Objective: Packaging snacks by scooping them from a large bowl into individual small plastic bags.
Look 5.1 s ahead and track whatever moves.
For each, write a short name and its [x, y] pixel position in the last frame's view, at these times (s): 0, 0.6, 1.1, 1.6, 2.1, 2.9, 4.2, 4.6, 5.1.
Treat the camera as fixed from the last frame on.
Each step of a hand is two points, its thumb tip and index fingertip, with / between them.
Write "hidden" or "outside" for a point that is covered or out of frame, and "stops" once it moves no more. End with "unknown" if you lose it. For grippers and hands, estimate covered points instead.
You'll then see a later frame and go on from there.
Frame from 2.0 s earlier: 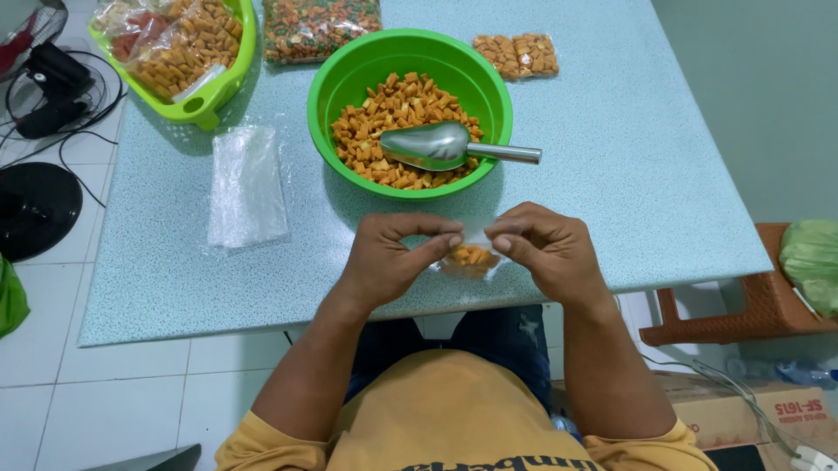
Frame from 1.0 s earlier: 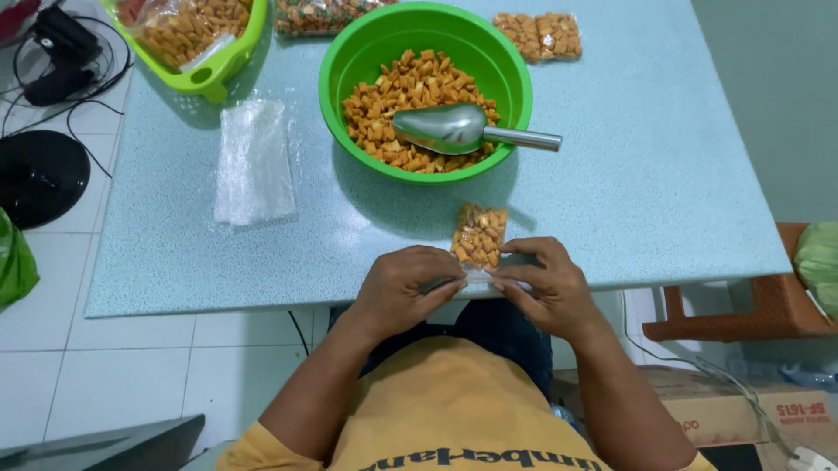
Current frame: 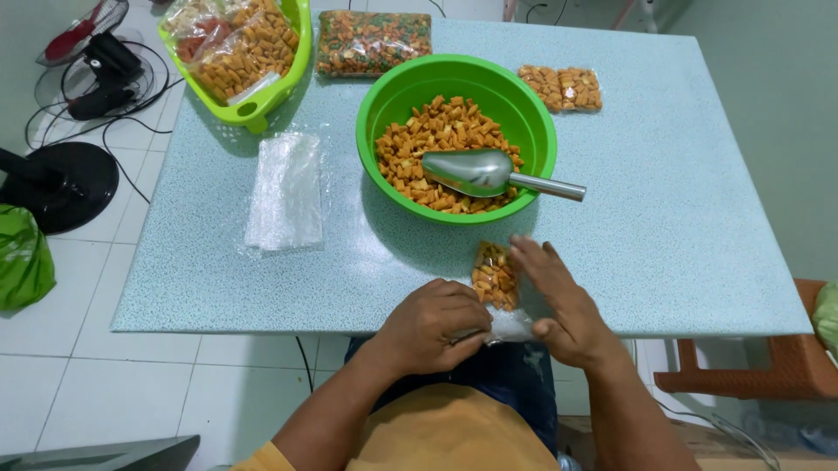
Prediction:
small clear bag of orange snacks: [496, 277] [499, 273] [508, 308] [484, 262] [480, 269] [481, 270] [471, 301] [471, 323] [494, 332]
left hand: [489, 332]/[492, 328] [491, 322]/[497, 318] [504, 274]/[509, 268] [477, 296]/[482, 290] [466, 311]/[476, 302] [458, 270]/[467, 267] [452, 299]/[450, 263] [449, 312]/[438, 282] [475, 333]/[482, 310]
right hand: [539, 338]/[512, 248] [505, 395]/[529, 291] [555, 284]/[552, 275] [509, 301]/[504, 295] [517, 307]/[506, 301] [513, 276]/[500, 277] [462, 356]/[465, 297] [470, 342]/[461, 323] [483, 338]/[489, 316]

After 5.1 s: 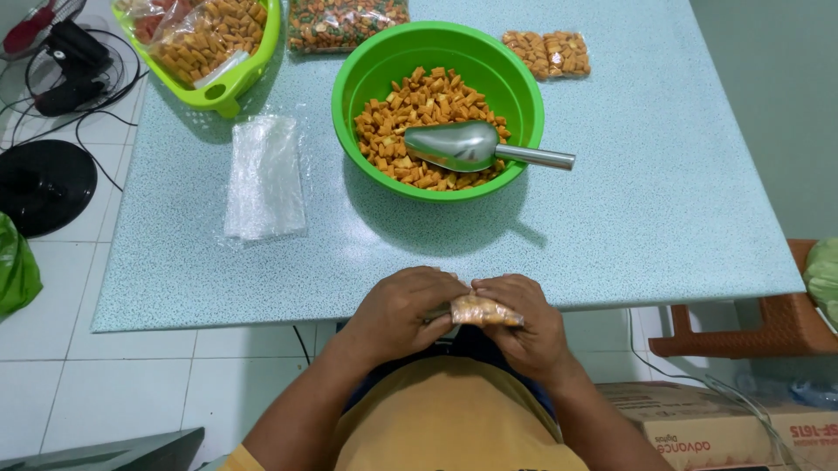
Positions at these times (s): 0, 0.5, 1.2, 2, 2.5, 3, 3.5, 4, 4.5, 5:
small clear bag of orange snacks: [483, 311] [508, 272] [520, 262] [645, 80] [609, 24] [598, 41] [591, 37] [592, 34] [601, 35] [611, 35]
left hand: [464, 313]/[469, 290] [494, 286]/[477, 292] [515, 247]/[513, 236] [600, 271]/[600, 269] [597, 251]/[599, 255] [597, 248]/[600, 250] [599, 248]/[602, 248] [597, 252]/[603, 250] stops
right hand: [472, 318]/[477, 295] [511, 269]/[508, 256] [553, 242]/[535, 244] [665, 48]/[654, 73] outside/[619, 24] [608, 16]/[618, 46] outside outside [558, 13]/outside [510, 57]/[510, 22]

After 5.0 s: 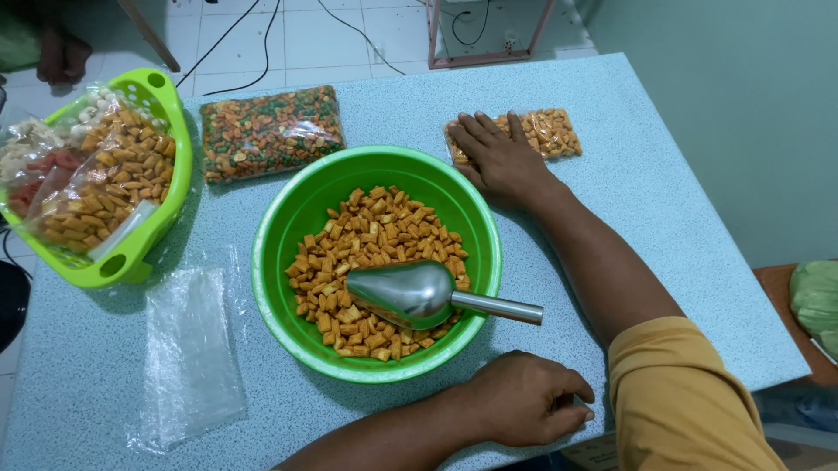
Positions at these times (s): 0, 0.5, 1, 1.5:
right hand: [454, 165]/[449, 125] [513, 108]/[527, 78] [507, 121]/[523, 93] [631, 174]/[613, 139]

